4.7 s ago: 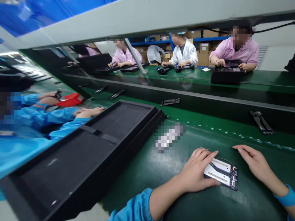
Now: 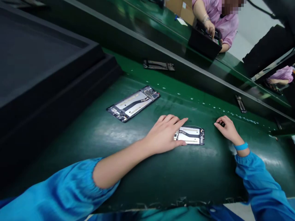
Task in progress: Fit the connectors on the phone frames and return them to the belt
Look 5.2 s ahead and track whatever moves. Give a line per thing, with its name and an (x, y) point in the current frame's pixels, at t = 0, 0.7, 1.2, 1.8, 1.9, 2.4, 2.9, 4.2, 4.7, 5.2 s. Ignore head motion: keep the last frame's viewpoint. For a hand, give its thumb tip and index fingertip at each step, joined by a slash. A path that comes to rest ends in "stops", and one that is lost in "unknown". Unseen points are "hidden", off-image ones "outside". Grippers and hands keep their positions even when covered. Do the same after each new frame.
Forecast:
open phone frame with black flex cable: (189, 136) (185, 143) (185, 143) (184, 143) (184, 142) (184, 142) (185, 142) (185, 133) (188, 134) (188, 134)
left hand: (185, 143)/(186, 120) (198, 134)/(194, 136) (196, 134)/(192, 138) (197, 136)/(192, 141) (196, 136)/(191, 140) (196, 137)/(192, 141) (196, 136)/(193, 139) (207, 157)/(206, 155) (195, 152)/(198, 138) (194, 154)/(199, 136)
right hand: (216, 123)/(217, 123) (208, 136)/(209, 141) (200, 140)/(203, 148) (198, 139)/(202, 146) (199, 139)/(202, 146) (200, 139)/(202, 146) (198, 139)/(202, 145) (210, 142)/(201, 144) (203, 141)/(208, 151) (202, 133)/(204, 142)

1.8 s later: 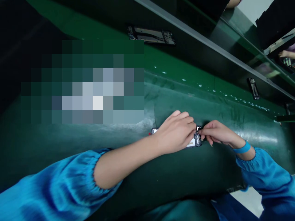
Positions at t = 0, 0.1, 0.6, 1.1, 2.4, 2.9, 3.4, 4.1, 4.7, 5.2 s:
left hand: (195, 130)/(189, 134) (195, 130)/(188, 134) (194, 131)/(190, 135) (194, 130)/(190, 133) (208, 160)/(206, 154) (193, 149)/(197, 132) (192, 150)/(198, 130) (193, 145)/(195, 131) (166, 127)/(166, 130) (166, 128)/(167, 131)
right hand: (196, 132)/(201, 140) (197, 131)/(201, 139) (199, 131)/(201, 139) (197, 131)/(201, 139) (214, 150)/(200, 153) (203, 137)/(209, 146) (201, 126)/(204, 136) (197, 128)/(203, 137) (197, 130)/(201, 139) (195, 131)/(200, 139)

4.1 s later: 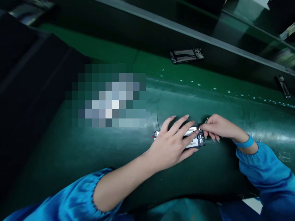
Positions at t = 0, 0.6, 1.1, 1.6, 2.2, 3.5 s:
open phone frame with black flex cable: (181, 138) (180, 141) (181, 141) (182, 140) (184, 141) (185, 143)
left hand: (196, 147)/(198, 132) (167, 129)/(169, 131) (169, 129)/(169, 133) (170, 128)/(171, 132) (187, 125)/(189, 129) (192, 123)/(194, 127)

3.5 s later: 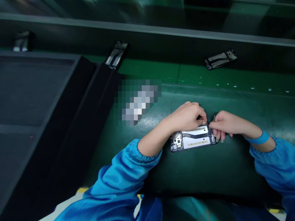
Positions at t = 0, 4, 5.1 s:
open phone frame with black flex cable: (194, 139) hidden (264, 81)
open phone frame with black flex cable: (220, 60) (186, 139) (187, 133)
left hand: (203, 121)/(205, 125) (180, 130)/(177, 119) (203, 127)/(202, 128)

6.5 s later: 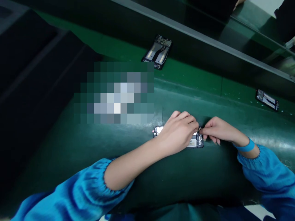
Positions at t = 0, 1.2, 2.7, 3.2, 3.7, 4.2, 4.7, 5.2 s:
left hand: (195, 128)/(195, 132) (195, 138)/(200, 126) (196, 150)/(201, 130) unknown
right hand: (200, 133)/(204, 141) (216, 123)/(209, 128) (204, 129)/(205, 135) (206, 127)/(206, 134) (206, 125)/(207, 134) (201, 129)/(207, 139) (202, 131)/(205, 141) (202, 133)/(206, 141)

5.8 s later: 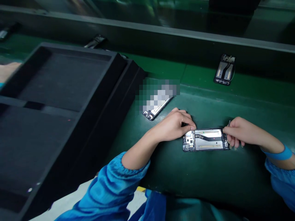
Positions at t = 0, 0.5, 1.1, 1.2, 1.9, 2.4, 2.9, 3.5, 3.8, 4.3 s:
open phone frame with black flex cable: (206, 140) (206, 140) (205, 140) (205, 140) (205, 140) (206, 140) (212, 138) (222, 137) (289, 77) (290, 84)
left hand: (197, 127)/(196, 132) (196, 128)/(196, 132) (208, 126)/(210, 130) (211, 125)/(213, 130) (213, 124)/(217, 129) (216, 126)/(218, 130) (214, 128)/(210, 129) (219, 125)/(218, 124) (213, 117)/(213, 103) (217, 121)/(219, 111)
right hand: (225, 133)/(228, 144) (225, 134)/(228, 143) (225, 133)/(228, 143) (225, 133)/(228, 143) (225, 133)/(229, 143) (223, 133)/(227, 142) (238, 117)/(227, 117) (228, 122)/(234, 130) outside (257, 84)/(262, 90)

